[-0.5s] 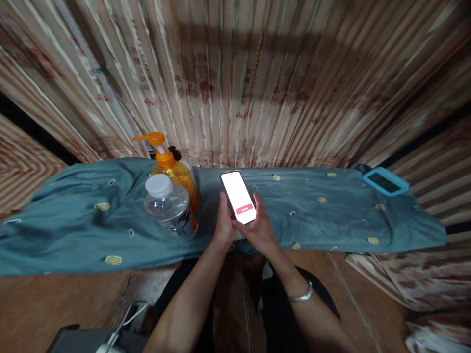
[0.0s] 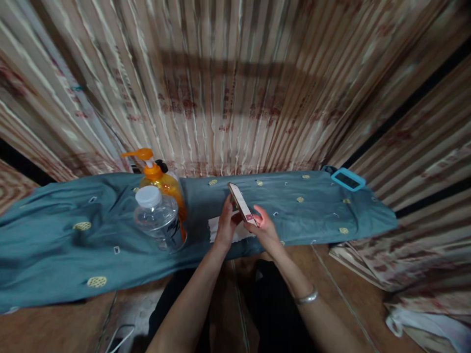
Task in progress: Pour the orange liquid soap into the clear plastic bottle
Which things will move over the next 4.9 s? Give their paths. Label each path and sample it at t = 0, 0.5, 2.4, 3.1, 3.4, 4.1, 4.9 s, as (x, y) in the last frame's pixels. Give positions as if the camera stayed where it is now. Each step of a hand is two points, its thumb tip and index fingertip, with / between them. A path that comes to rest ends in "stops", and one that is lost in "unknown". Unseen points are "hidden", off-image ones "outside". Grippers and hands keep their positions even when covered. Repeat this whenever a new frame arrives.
smartphone: (242, 205) (315, 212) (341, 206) stops
orange pump dispenser: (149, 165) (149, 165) (149, 165) (149, 165) (149, 165) (149, 165) (167, 163)
white bottle cap: (148, 196) (148, 196) (148, 196) (148, 196) (151, 196) (155, 195) (159, 195)
left hand: (230, 201)/(233, 195) (243, 211)/(238, 216) (273, 245)/(266, 231) (225, 267)/(216, 244) (178, 238)/(132, 226) (180, 228)/(153, 219) (180, 228)/(156, 219)
right hand: (249, 220)/(255, 208) (320, 219)/(337, 216) unknown

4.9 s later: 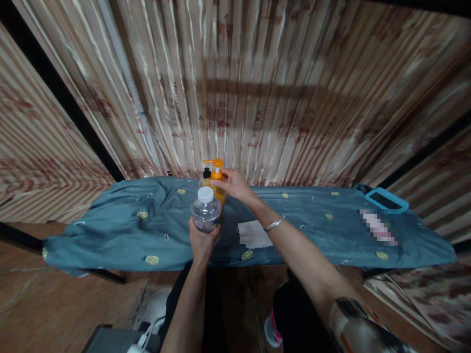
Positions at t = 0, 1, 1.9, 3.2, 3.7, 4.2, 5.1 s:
orange soap bottle: (218, 192) (269, 213) stops
orange pump dispenser: (217, 170) (280, 183) (271, 183) (280, 185) stops
clear plastic bottle with orange label: (206, 216) (216, 213) stops
white bottle cap: (205, 194) (217, 189) stops
left hand: (218, 224)/(199, 214) (232, 226)/(199, 206) (273, 217)/(265, 205) (274, 219)/(262, 205) unknown
right hand: (209, 182)/(216, 180) (269, 194)/(274, 189) (267, 196)/(263, 190) (271, 197)/(277, 185) stops

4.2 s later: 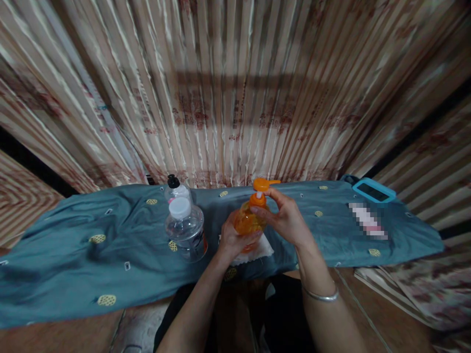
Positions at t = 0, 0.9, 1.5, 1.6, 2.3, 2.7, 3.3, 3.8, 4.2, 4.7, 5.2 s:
orange pump dispenser: (259, 195) (258, 194) (280, 181) (283, 180) (278, 166) (301, 161) (329, 162) outside (314, 223) (296, 221) (300, 224)
left hand: (259, 231)/(246, 213) (259, 232)/(246, 212) (257, 233)/(245, 214) (257, 232)/(245, 215) (260, 233)/(250, 214) (259, 232)/(249, 215) (257, 231)/(247, 214) (257, 229)/(246, 213) (258, 229)/(244, 211) (260, 234)/(242, 207) (251, 249)/(227, 219)
right hand: (251, 209)/(256, 197) (248, 210)/(259, 195) (263, 198)/(265, 186) (265, 197)/(268, 185) (264, 182)/(267, 170) (281, 180)/(283, 168) (309, 177)/(309, 164) outside (313, 227)/(318, 230) (294, 229)/(301, 225) (300, 232)/(311, 220)

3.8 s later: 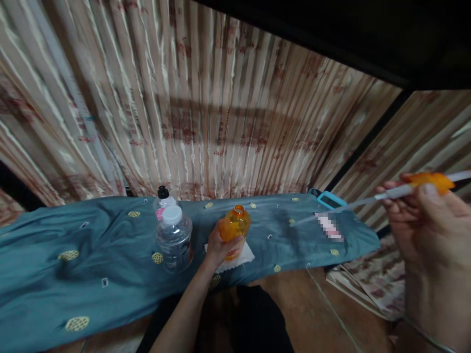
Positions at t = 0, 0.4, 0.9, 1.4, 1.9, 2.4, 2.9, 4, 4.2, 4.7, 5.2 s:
orange pump dispenser: (431, 182) (287, 229) (274, 229) (277, 231) stops
clear plastic bottle with orange label: (175, 242) (175, 242) (175, 242) (175, 242) (175, 241) (176, 236) (178, 233) (175, 234) (176, 234) (178, 246) (239, 275)
white bottle cap: (171, 214) (171, 214) (171, 214) (171, 214) (173, 214) hidden hidden (269, 246) (267, 249) (269, 253) (269, 253)
left hand: (240, 235)/(231, 222) (241, 236)/(229, 220) (243, 240)/(227, 216) (235, 253)/(214, 227) (185, 246)/(139, 233) (191, 241)/(160, 227) (191, 241)/(162, 228) (194, 241)/(158, 226) (193, 242)/(161, 229) (195, 252)/(172, 240) (265, 314)/(242, 271)
right hand: (413, 184)/(404, 179) (288, 233)/(292, 236) (272, 237)/(278, 233) (278, 238)/(286, 228) (222, 266)/(222, 249) (156, 221)/(177, 213) (164, 225)/(182, 217) (265, 246)/(269, 241) (262, 248)/(267, 240) (248, 286)/(251, 265) (271, 291)/(244, 289)

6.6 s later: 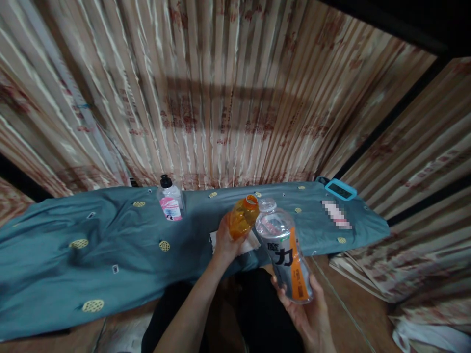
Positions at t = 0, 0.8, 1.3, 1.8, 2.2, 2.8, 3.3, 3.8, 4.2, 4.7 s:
clear plastic bottle with orange label: (284, 252) (294, 260) (297, 257) (298, 260) (302, 261) stops
right hand: (307, 273)/(293, 263) (325, 286)/(309, 277) (329, 302)/(314, 281) (331, 308)/(314, 283) (333, 317)/(317, 286) (330, 314)/(318, 288) (328, 315)/(318, 287) (332, 316)/(326, 301) (331, 315)/(320, 285) (329, 314)/(320, 286)

